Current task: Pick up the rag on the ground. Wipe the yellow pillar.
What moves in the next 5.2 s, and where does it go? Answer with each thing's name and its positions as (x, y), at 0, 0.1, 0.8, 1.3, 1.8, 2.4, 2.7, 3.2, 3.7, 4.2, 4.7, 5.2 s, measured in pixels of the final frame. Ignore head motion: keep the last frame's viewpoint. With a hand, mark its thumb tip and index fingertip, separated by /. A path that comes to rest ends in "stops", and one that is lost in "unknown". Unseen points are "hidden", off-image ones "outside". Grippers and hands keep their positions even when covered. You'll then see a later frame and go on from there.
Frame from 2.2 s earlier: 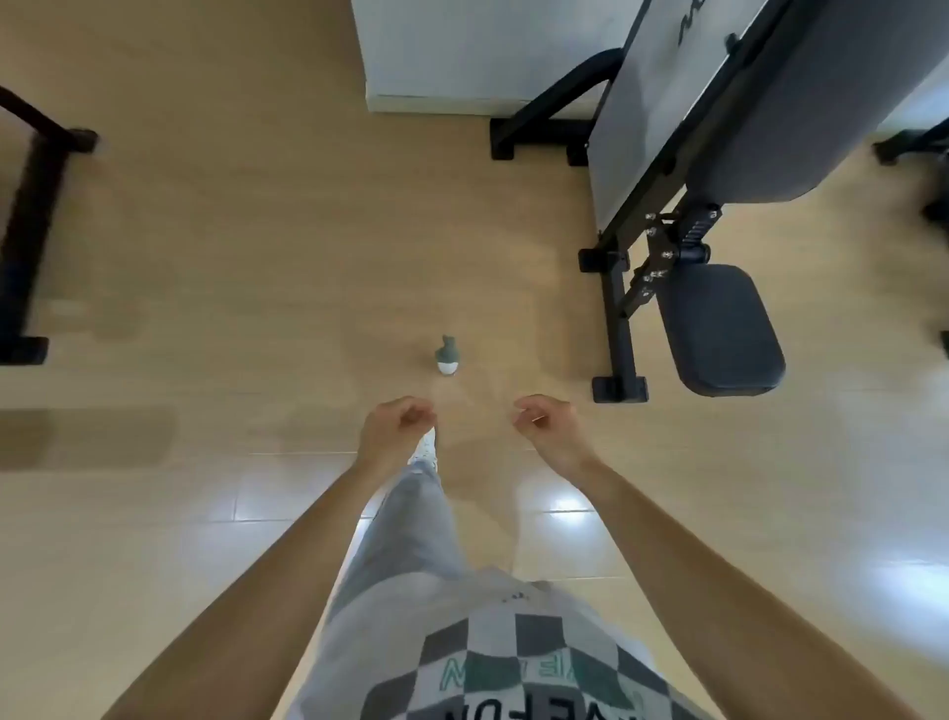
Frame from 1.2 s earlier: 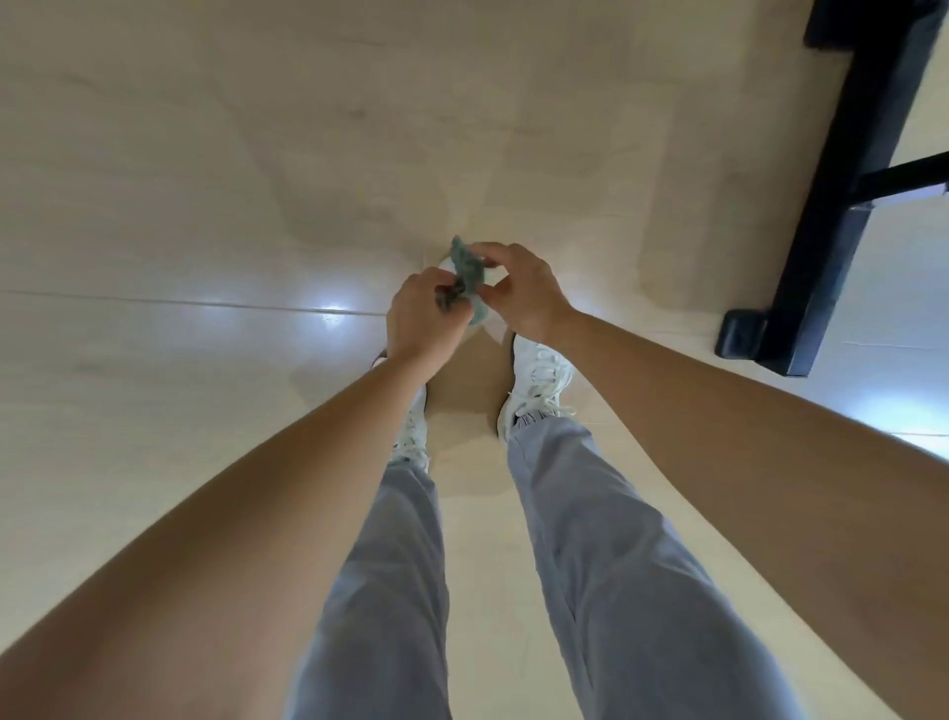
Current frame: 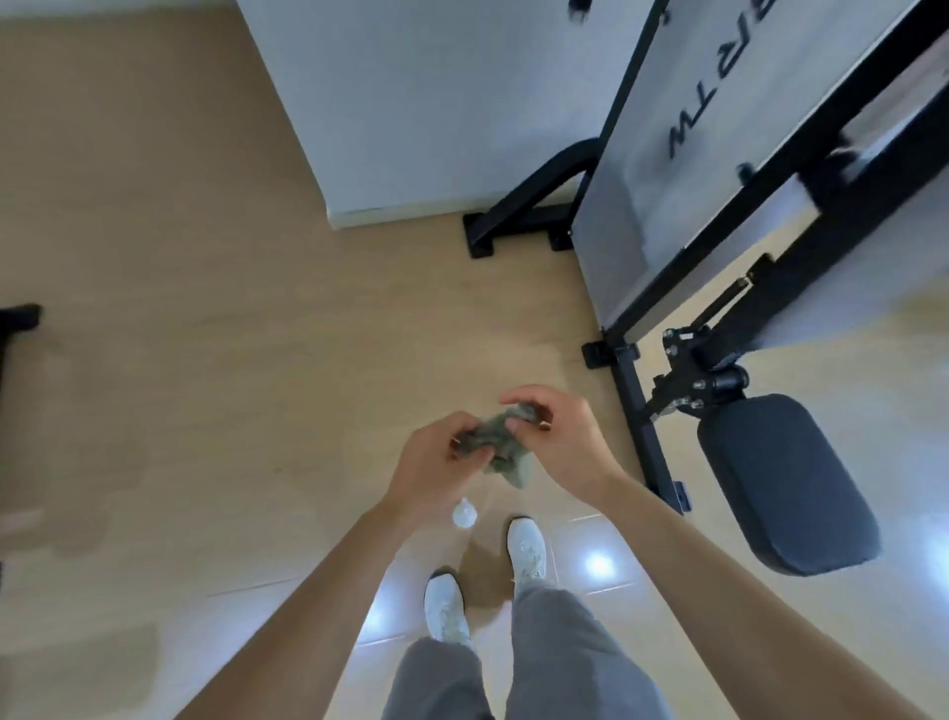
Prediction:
gray-green cloth rag: (501, 441) (505, 439) (596, 106) outside outside outside outside outside outside outside outside hidden
left hand: (486, 453)/(483, 449) (485, 445)/(466, 448) (520, 70)/(525, 81) outside outside outside outside outside outside outside outside unknown
right hand: (512, 424)/(502, 408) (524, 411)/(521, 404) (682, 94)/(674, 98) outside outside outside outside outside outside outside outside unknown

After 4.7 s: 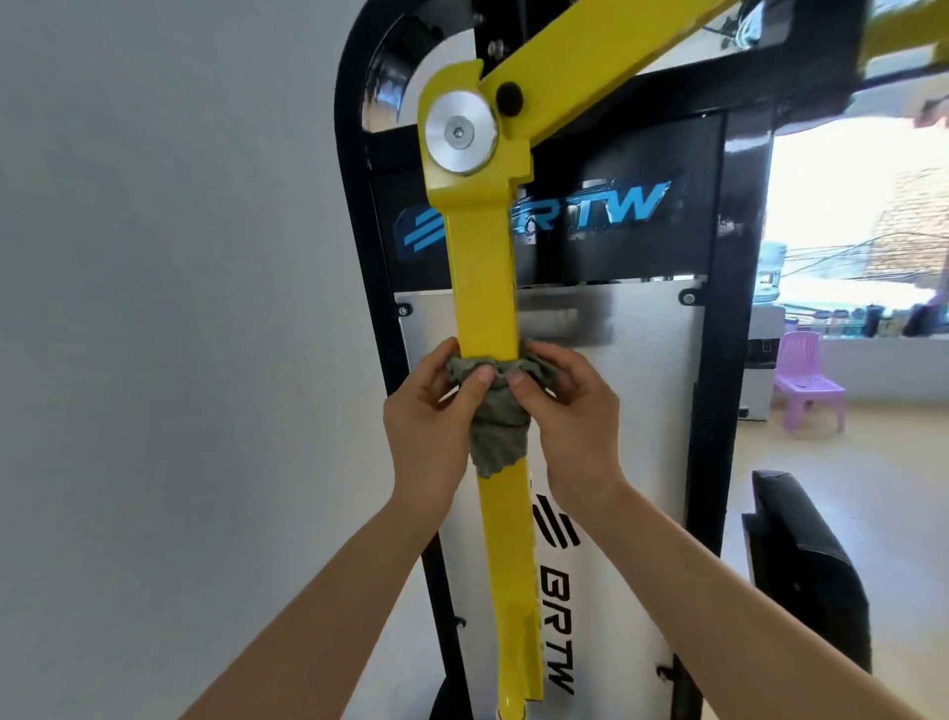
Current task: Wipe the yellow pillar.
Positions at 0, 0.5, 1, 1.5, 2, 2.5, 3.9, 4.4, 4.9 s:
gray-green cloth rag: (498, 407) (486, 290) (488, 306) (509, 491) (520, 597) (562, 668) (564, 637) (544, 634) (546, 676)
left hand: (482, 372)/(457, 337) (471, 239)/(448, 228) (477, 268)/(467, 254) (500, 463)/(488, 449) (514, 586)/(504, 584) (549, 675)/(541, 650) (518, 643)/(506, 626) (504, 644)/(500, 623) (501, 640)/(498, 618)
right hand: (514, 376)/(528, 349) (503, 239)/(519, 226) (503, 273)/(522, 266) (522, 474)/(535, 460) (533, 609)/(539, 581) (564, 681)/(554, 656) (552, 651)/(553, 616) (530, 654)/(547, 633) (533, 690)/(539, 668)

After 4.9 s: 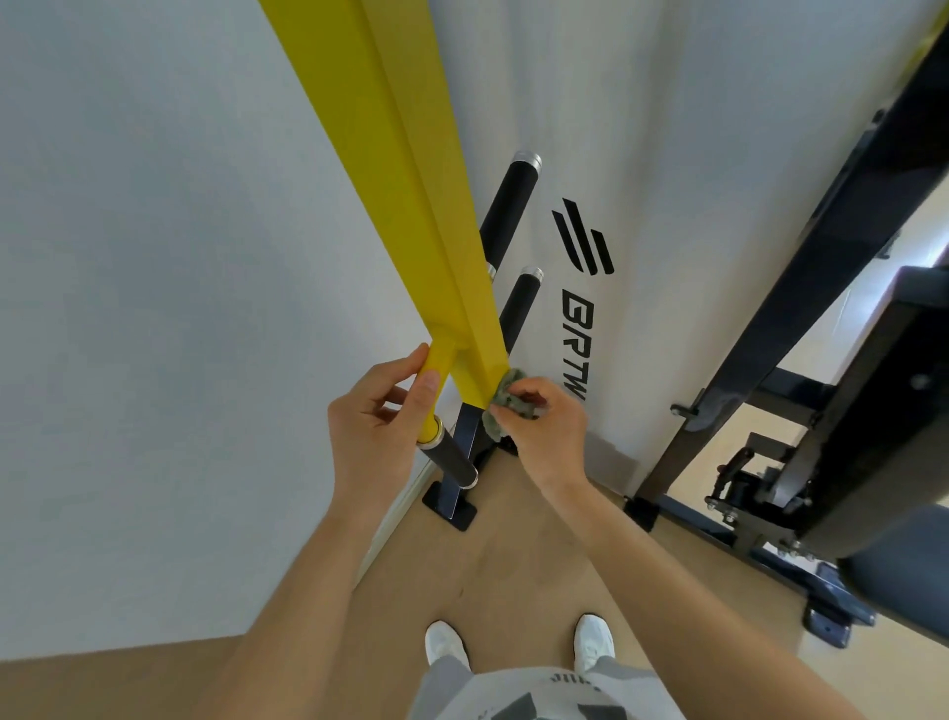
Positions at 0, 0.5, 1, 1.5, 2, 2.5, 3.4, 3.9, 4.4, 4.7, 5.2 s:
gray-green cloth rag: (512, 401) (491, 381) (506, 437) (467, 416) (382, 359) (452, 387) (478, 376) (499, 391) (503, 386) (482, 352) (446, 258)
left hand: (426, 370)/(425, 347) (433, 378)/(431, 356) (433, 377)/(431, 353) (454, 445)/(455, 370) (374, 345)/(372, 335) (439, 375)/(448, 372) (468, 367)/(490, 355) (492, 384)/(510, 376) (493, 376)/(515, 367) (471, 337)/(495, 323) (428, 225)/(459, 218)
right hand: (493, 409)/(506, 392) (475, 389)/(502, 374) (508, 445)/(516, 430) (485, 438)/(482, 392) (405, 387)/(465, 320) (416, 389)/(489, 325) (443, 399)/(521, 336) (474, 406)/(546, 350) (468, 398)/(533, 347) (459, 398)/(521, 345) (430, 266)/(488, 213)

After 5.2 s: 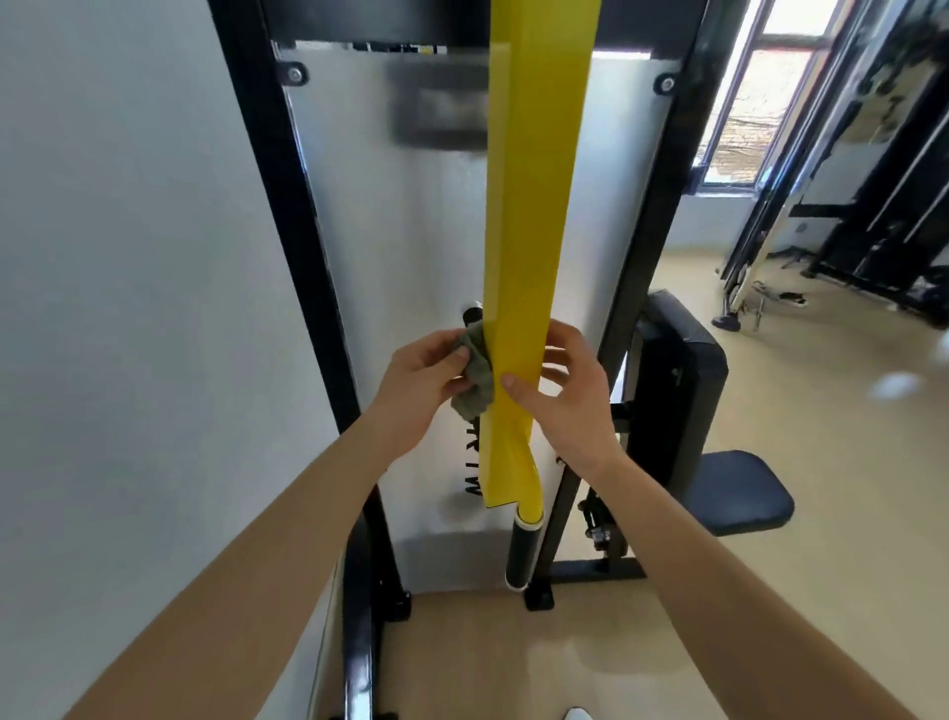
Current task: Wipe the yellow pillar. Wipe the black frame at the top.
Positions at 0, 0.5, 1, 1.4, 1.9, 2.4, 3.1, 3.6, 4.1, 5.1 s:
gray-green cloth rag: (474, 373) (479, 344) (475, 268) (480, 265) (483, 14) (483, 109) (475, 99) (559, 161) (653, 170) outside
left hand: (457, 353)/(474, 343) (472, 334)/(484, 313) (467, 260)/(477, 234) (471, 253)/(492, 231) outside (475, 76)/(503, 50) (472, 83)/(484, 36) (522, 51)/(564, 77) (644, 79)/(648, 87) outside
right hand: (505, 369)/(537, 325) (514, 318)/(550, 263) (510, 312)/(544, 260) (516, 251)/(574, 178) (518, 87)/outside (516, 83)/outside (531, 83)/(601, 2) (579, 120)/(585, 82) (667, 186)/(687, 153) outside

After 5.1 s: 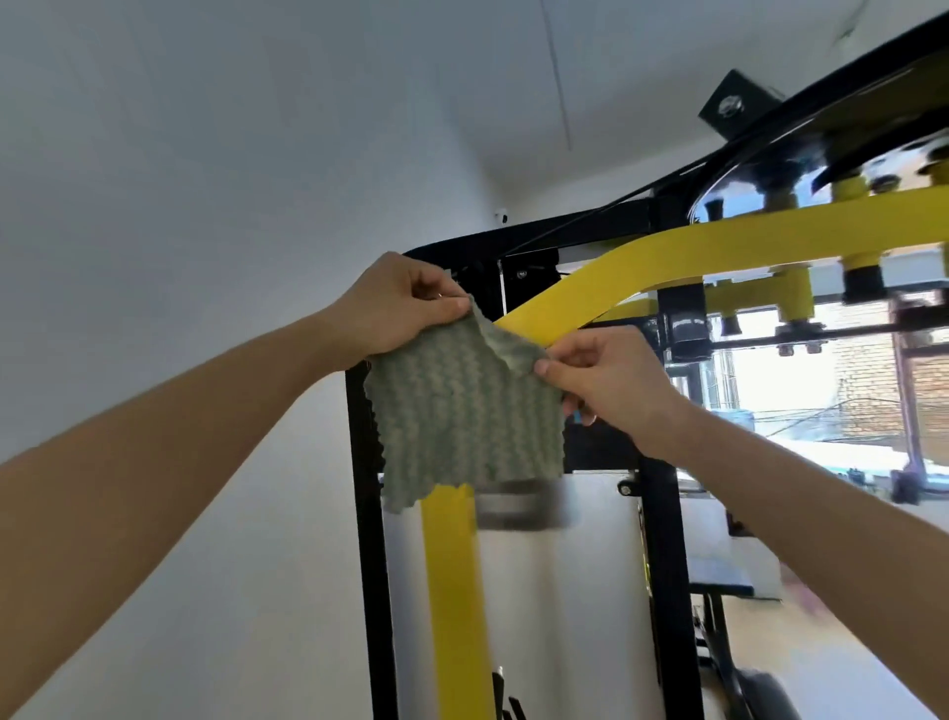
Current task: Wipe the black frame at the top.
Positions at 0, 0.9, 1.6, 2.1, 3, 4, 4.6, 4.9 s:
gray-green cloth rag: (464, 408) (505, 363) (647, 283) (828, 253) (943, 228) (660, 269) (588, 300) (539, 323)
left hand: (468, 302)/(468, 311) (500, 384)/(500, 330) (633, 302)/(644, 206) (784, 267)/(819, 190) (887, 257)/(919, 196) (614, 312)/(634, 252) (585, 306)/(574, 263) (514, 315)/(515, 327)
right hand: (538, 368)/(543, 374) (519, 373)/(504, 311) (680, 294)/(672, 221) (894, 258)/(856, 216) outside (694, 281)/(694, 229) (613, 296)/(603, 265) (534, 298)/(526, 287)

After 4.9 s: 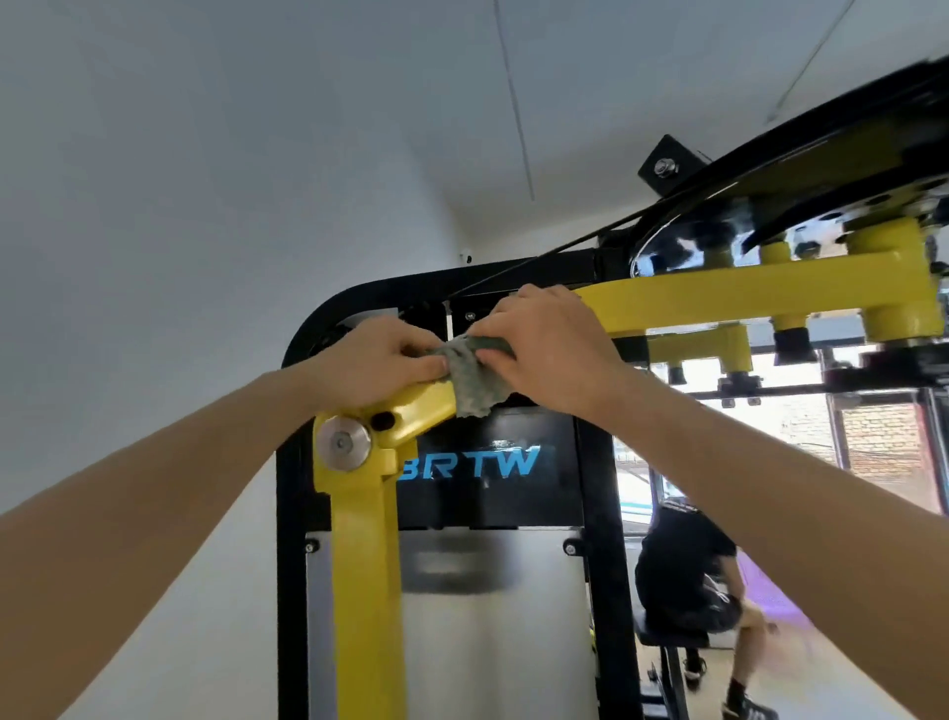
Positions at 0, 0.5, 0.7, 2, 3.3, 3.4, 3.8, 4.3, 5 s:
gray-green cloth rag: (476, 371) (374, 394) (343, 416) (463, 399) (535, 384) (571, 367) (692, 345) (628, 337) (495, 317)
left hand: (450, 361)/(452, 374) (353, 406)/(359, 413) (334, 427)/(345, 422) (455, 380)/(477, 355) (449, 394)/(463, 326) (470, 388)/(480, 321) (496, 384)/(493, 308) (488, 382)/(491, 317) (445, 375)/(464, 345)
right hand: (470, 344)/(464, 332) (374, 385)/(377, 395) (353, 395)/(354, 405) (464, 393)/(457, 399) (564, 321)/(531, 347) (601, 307)/(569, 328) (752, 301)/(718, 316) (628, 336)/(614, 329) (505, 336)/(487, 325)

